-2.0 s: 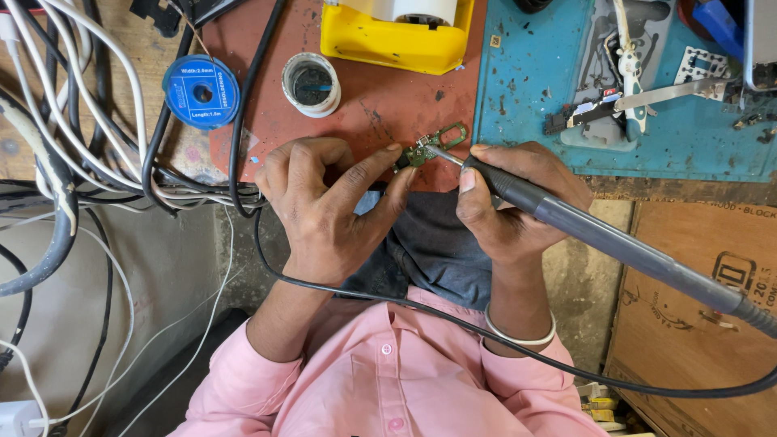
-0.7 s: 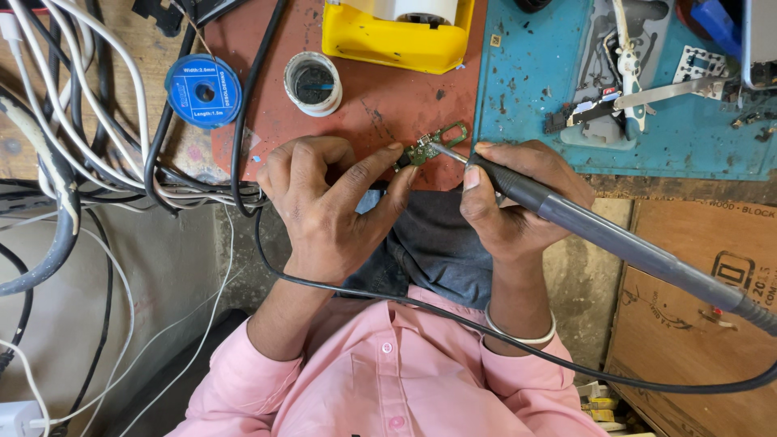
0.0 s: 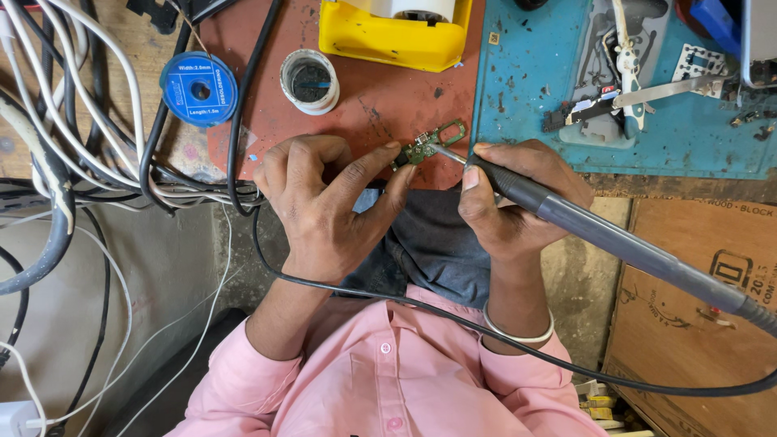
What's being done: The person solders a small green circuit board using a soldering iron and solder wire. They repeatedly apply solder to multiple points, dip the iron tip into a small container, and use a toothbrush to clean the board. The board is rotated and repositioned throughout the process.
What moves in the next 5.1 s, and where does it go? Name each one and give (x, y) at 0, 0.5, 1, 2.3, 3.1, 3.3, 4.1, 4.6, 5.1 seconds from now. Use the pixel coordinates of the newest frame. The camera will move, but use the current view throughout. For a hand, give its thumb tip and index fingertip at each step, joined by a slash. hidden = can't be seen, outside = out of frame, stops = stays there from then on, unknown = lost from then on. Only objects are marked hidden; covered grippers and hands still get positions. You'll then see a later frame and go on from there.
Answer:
grey soldering iron: (573, 218) (567, 221) (566, 220) (565, 221) (578, 223) (579, 225) (503, 222) (503, 275) (453, 284)
small white jar of solder paste: (310, 83) (310, 83) (310, 83) (310, 83) (310, 83) (310, 83) (313, 78) (320, 197) (331, 176)
left hand: (408, 169)/(391, 147) (406, 168)/(390, 147) (406, 168)/(390, 147) (405, 168)/(389, 148) (404, 168)/(387, 144) (406, 170)/(387, 145) (321, 111)/(237, 43) (372, 164)/(288, 206) (372, 156)/(304, 180)
right hand: (472, 170)/(491, 148) (469, 167)/(486, 150) (469, 166)/(486, 143) (468, 166)/(486, 146) (478, 170)/(495, 150) (485, 168)/(501, 148) (456, 147)/(483, 134) (437, 212)/(500, 204) (373, 204)/(440, 227)

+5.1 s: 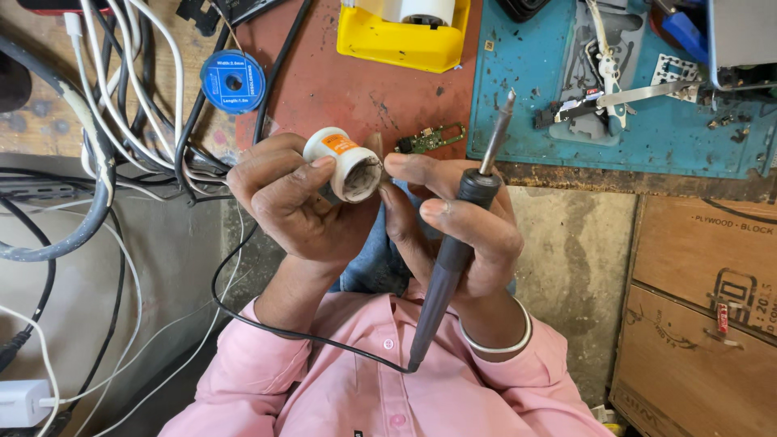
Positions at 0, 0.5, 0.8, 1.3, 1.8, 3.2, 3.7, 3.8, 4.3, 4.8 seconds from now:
grey soldering iron: (452, 257) (452, 238) (504, 237) (517, 214) (516, 212) (505, 215) stops
small white jar of solder paste: (344, 164) (359, 159) (359, 122) (348, 94) stops
thin blue applicator stick: hidden hidden (428, 159) (465, 145) (454, 143) (449, 151) stops
left hand: (380, 150)/(320, 163) (391, 160)/(348, 155) (374, 137)/(336, 94) (407, 167)/(392, 139) (409, 165)/(400, 141) (406, 162)/(397, 134) stops
right hand: (380, 189)/(440, 200) (383, 195)/(448, 177) (444, 178)/(526, 154) (477, 160)/(549, 148) (480, 156)/(545, 145) (473, 157)/(531, 148) (470, 159)/(524, 149) (469, 158)/(521, 149) (467, 162)/(525, 153) (467, 155)/(522, 153)

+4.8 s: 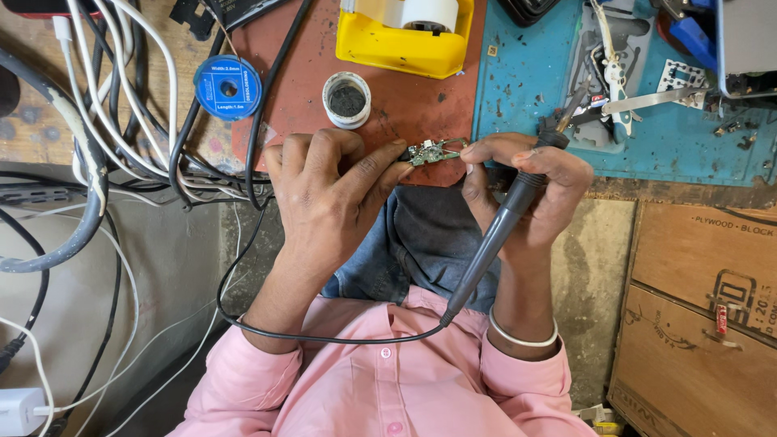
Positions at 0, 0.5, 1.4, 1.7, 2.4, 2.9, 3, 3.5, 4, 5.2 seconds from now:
grey soldering iron: (505, 221) (507, 222) (501, 217) (497, 215) (496, 221) (513, 226) (504, 226) (553, 217) (585, 226) (571, 216)
thin blue applicator stick: (447, 154) (447, 155) (443, 155) (441, 152) (440, 153) (452, 144) (432, 134) (353, 108) stops
right hand: (468, 161)/(525, 160) (468, 164)/(525, 164) (468, 158)/(526, 152) (465, 155)/(517, 148) (467, 164)/(517, 157) (475, 156)/(542, 156) (461, 146)/(527, 150) (534, 194)/(560, 98) (491, 187)/(506, 165) (482, 174)/(498, 157)

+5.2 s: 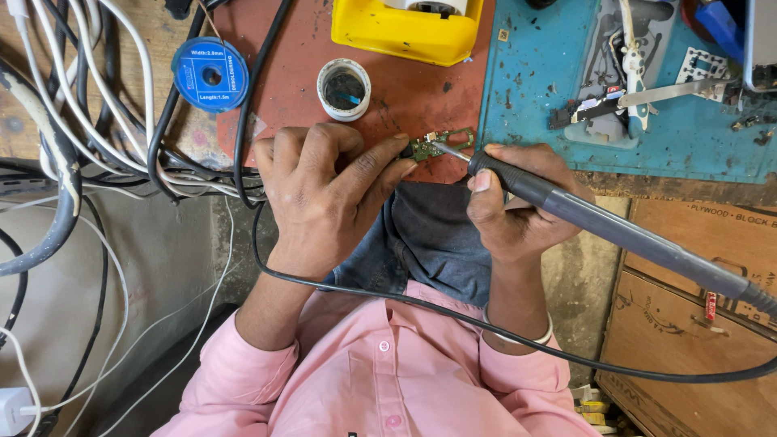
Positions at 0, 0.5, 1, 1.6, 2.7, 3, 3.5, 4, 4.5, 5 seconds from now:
grey soldering iron: (578, 214) (574, 216) (577, 214) (575, 219) (573, 218) (572, 219) (573, 221) (580, 236) (571, 304) (543, 260)
left hand: (410, 167)/(399, 136) (409, 167)/(398, 137) (408, 166)/(396, 136) (407, 165)/(396, 135) (406, 167)/(395, 137) (403, 168)/(396, 136) (400, 169)/(394, 137) (401, 168)/(395, 136) (398, 169)/(393, 136) (393, 163)/(389, 133)
right hand: (486, 168)/(502, 150) (484, 168)/(503, 151) (487, 164)/(503, 148) (485, 170)/(503, 153) (484, 169)/(501, 150) (485, 168)/(501, 155) (481, 174)/(500, 154) (494, 185)/(520, 161) (558, 274)/(614, 277) (538, 214)/(590, 194)

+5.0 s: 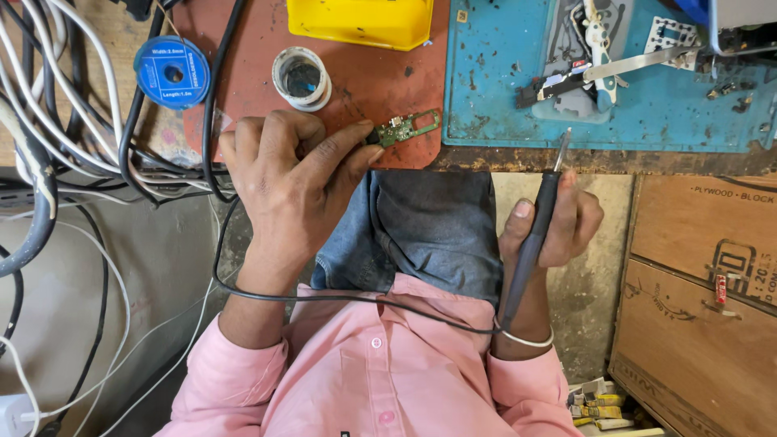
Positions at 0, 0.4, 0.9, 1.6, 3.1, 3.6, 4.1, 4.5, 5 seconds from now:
grey soldering iron: (532, 246) (554, 260) (559, 272) (584, 264) (593, 271) (554, 229) (548, 223) stops
left hand: (372, 155)/(364, 125) (370, 155)/(359, 129) (370, 155)/(359, 129) (368, 155)/(357, 131) (380, 156)/(358, 130) (381, 155)/(365, 134) (383, 160)/(367, 134) stops
right hand: (525, 201)/(575, 176) (539, 205)/(567, 193) (541, 219)/(569, 206) (573, 215)/(588, 201) (607, 237)/(632, 217) (468, 164)/(490, 143) (454, 168)/(474, 152) stops

